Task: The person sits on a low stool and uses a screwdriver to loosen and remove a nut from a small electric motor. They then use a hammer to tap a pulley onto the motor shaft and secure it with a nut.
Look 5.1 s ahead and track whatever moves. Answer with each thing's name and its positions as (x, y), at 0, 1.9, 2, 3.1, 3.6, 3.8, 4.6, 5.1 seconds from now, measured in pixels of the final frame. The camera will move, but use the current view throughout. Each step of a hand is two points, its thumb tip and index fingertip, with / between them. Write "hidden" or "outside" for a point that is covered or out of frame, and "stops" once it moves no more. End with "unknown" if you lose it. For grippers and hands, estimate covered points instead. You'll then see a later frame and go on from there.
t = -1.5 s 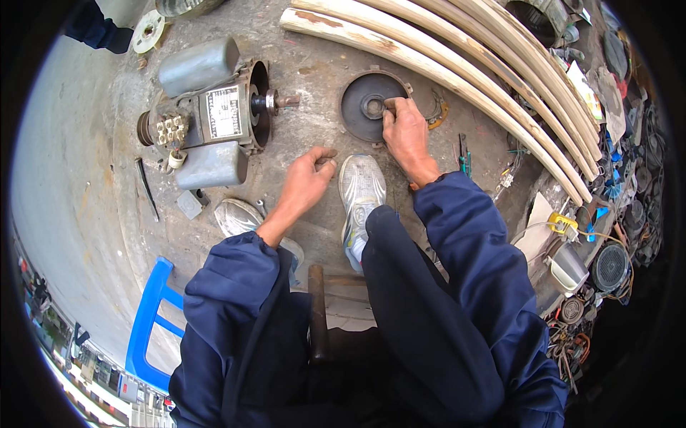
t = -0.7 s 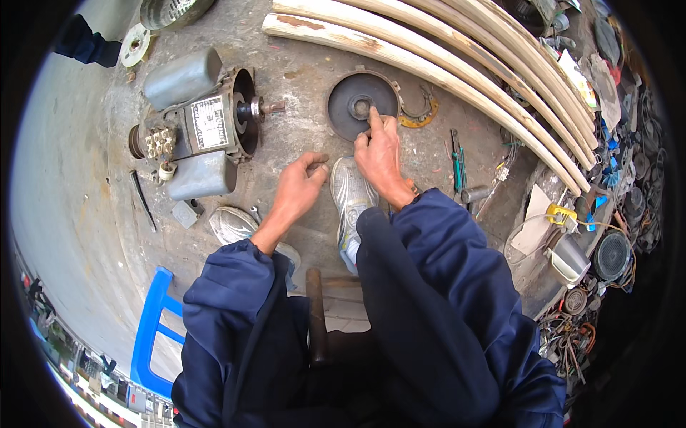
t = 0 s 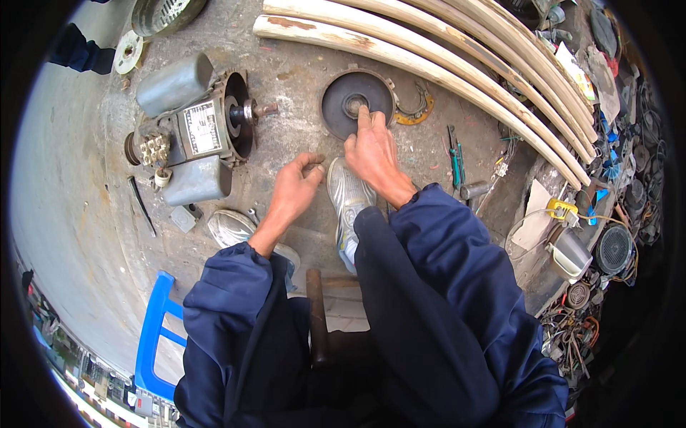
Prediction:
round rusty motor end cover: (357, 105) (280, 108) (280, 108) (276, 105) (274, 105) (273, 106) (275, 107) (264, 107)
left hand: (320, 167)/(321, 160) (271, 150)/(277, 148) (271, 150)/(277, 148) (264, 149)/(272, 146) (264, 150)/(272, 145) (264, 150)/(270, 147) (265, 151)/(271, 146) (259, 157)/(272, 144)
right hand: (356, 139)/(366, 109) (302, 97)/(320, 88) (300, 96)/(319, 87) (300, 71)/(265, 95) (297, 71)/(263, 92) (292, 73)/(264, 93) (288, 84)/(263, 99) (270, 86)/(257, 100)

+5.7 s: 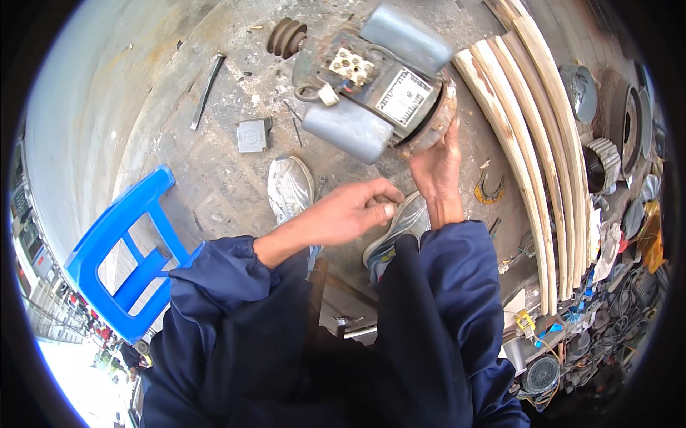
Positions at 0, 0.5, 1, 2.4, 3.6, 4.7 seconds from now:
grey electric motor: (377, 83) (377, 83) (345, 70) (343, 66) stops
round rusty motor end cover: (433, 120) (442, 119) (414, 125) (432, 128) (433, 125) (428, 121)
hammer with wooden handle: hidden hidden (507, 287) (470, 178) (475, 182) (503, 178)
left hand: (393, 209)/(399, 200) (399, 129)/(416, 90) (433, 127)/(449, 103) (431, 119)/(455, 100) (431, 113)/(449, 89) (428, 111)/(450, 87)
right hand: (458, 120)/(427, 101) (459, 126)/(424, 99) (419, 138)/(401, 125) (412, 158)/(402, 165) (424, 156)/(417, 160) (422, 140)/(413, 145)

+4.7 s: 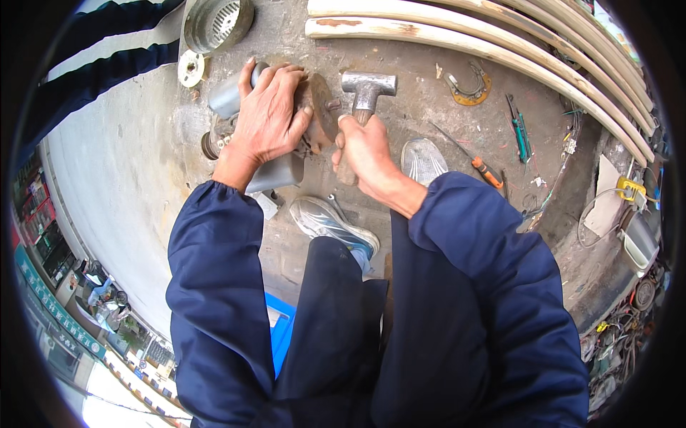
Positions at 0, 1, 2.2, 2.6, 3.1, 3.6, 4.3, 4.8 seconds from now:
hammer with wooden handle: (364, 102) (374, 107) (365, 124) (356, 122) (356, 115) (341, 111) (356, 149) (362, 128)
left hand: (307, 107)/(302, 75) (305, 110)/(299, 84) (297, 126)/(293, 119) stops
right hand: (334, 123)/(334, 132) (351, 124)/(352, 133) (354, 142)/(355, 147) (343, 143)/(342, 150) (344, 135)/(345, 138) (332, 139)/(336, 143) (350, 175)/(355, 180) (342, 145)/(343, 154)

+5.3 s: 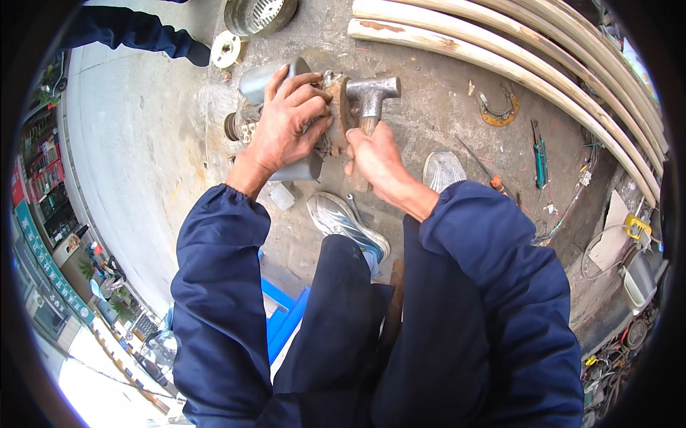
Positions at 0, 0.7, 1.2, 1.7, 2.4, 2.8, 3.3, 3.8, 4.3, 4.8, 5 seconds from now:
grey electric motor: (277, 121) (281, 125) (312, 113) (301, 111) (271, 122) stops
round rusty motor end cover: (339, 112) (338, 113) (338, 113) (342, 124) (327, 128) stops
hammer with wooden handle: (371, 105) (489, 130) hidden hidden (516, 153) stops
small metal bolt: hidden hidden hidden hidden hidden hidden hidden (369, 181) (367, 83) (347, 94) (346, 95)
left hand: (325, 121)/(325, 114) (283, 173)/(277, 163) (289, 152)/(305, 136) (274, 146)/(290, 130) (298, 158)/(300, 153) (333, 157)/(327, 162) (345, 161)/(339, 158) (363, 182)/(363, 184) (321, 166)/(328, 162) (307, 162)/(319, 163) (311, 160)/(323, 162)
right hand: (357, 130)/(358, 136) (487, 158)/(491, 161) (385, 57)/(385, 59) (339, 52)/(334, 60) (396, 110)/(401, 111) (422, 154)/(423, 157) (400, 154)/(398, 155) (373, 186)/(370, 179) (370, 92)/(372, 89) (353, 98)/(355, 96) (353, 98)/(354, 95)

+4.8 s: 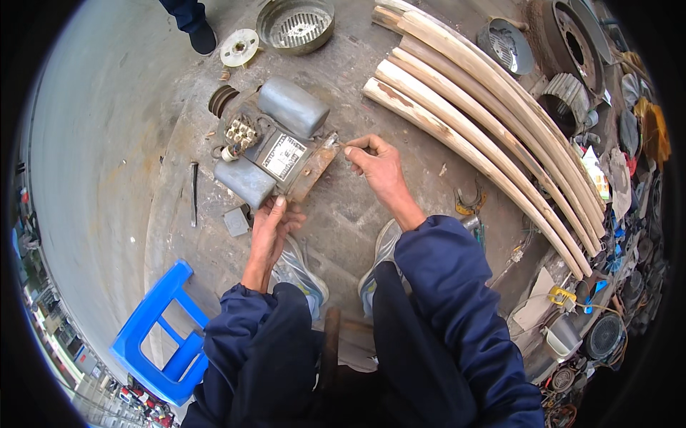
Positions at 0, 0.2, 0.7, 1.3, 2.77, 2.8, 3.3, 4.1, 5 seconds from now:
hammer with wooden handle: (469, 225) (469, 225) (469, 225) (467, 235) (437, 192) (443, 193) (471, 200) stops
right hand: (347, 150)/(347, 149) (347, 150)/(347, 147) (373, 183)/(377, 174) (462, 248)/(476, 241) (432, 218)/(439, 211) (438, 218)/(444, 212) (468, 222)/(475, 220) (434, 248)/(440, 245) (470, 226)/(483, 220)

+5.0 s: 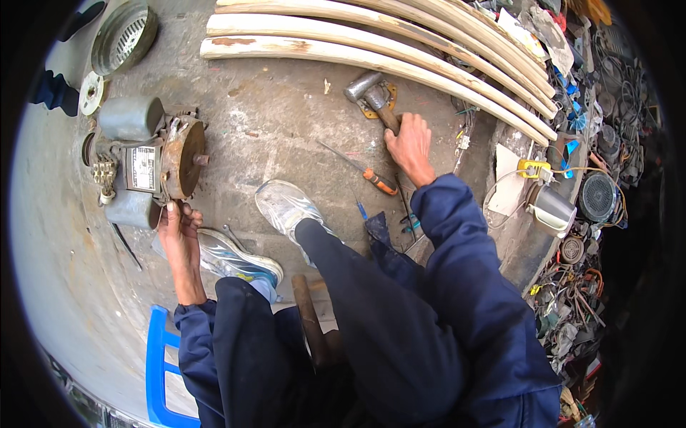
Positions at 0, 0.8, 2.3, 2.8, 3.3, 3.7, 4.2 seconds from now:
hammer with wooden handle: (376, 100) (336, 111) (320, 106) stops
right hand: (392, 131)/(403, 119) (352, 146)/(367, 135) (201, 125)/(205, 118) (201, 126)/(205, 119) (194, 119)/(200, 117) stops

